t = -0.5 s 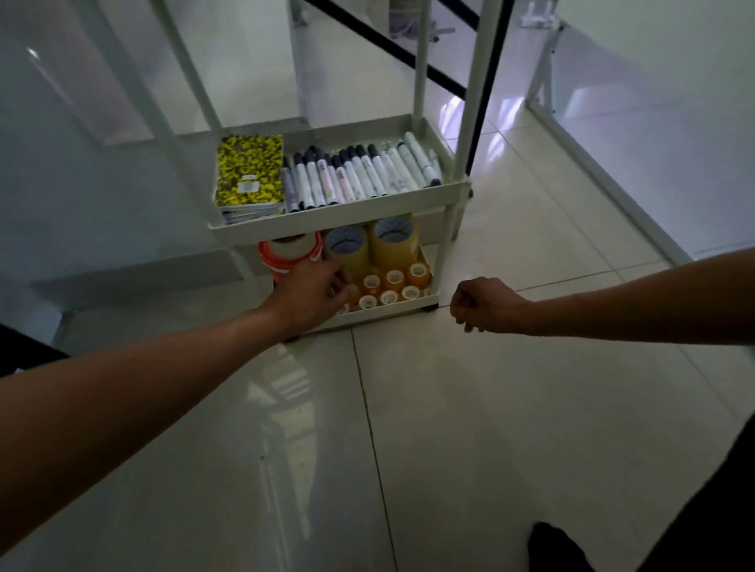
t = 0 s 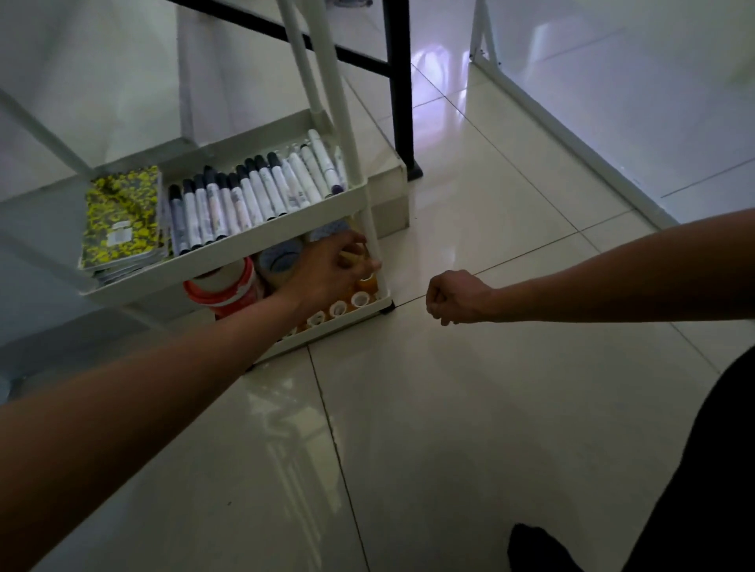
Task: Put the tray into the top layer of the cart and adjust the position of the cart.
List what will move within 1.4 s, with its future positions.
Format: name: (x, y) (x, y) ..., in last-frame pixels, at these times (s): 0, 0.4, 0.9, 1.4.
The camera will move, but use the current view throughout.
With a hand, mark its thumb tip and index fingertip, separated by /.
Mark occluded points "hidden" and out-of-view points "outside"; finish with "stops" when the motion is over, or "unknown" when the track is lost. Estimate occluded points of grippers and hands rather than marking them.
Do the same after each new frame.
left hand: (377, 258)/(368, 243) (378, 252)/(372, 252) (379, 252)/(375, 252) (308, 347)/(305, 349)
right hand: (434, 306)/(434, 309) (429, 288)/(428, 294) (432, 292)/(428, 273) (411, 312)/(406, 284)

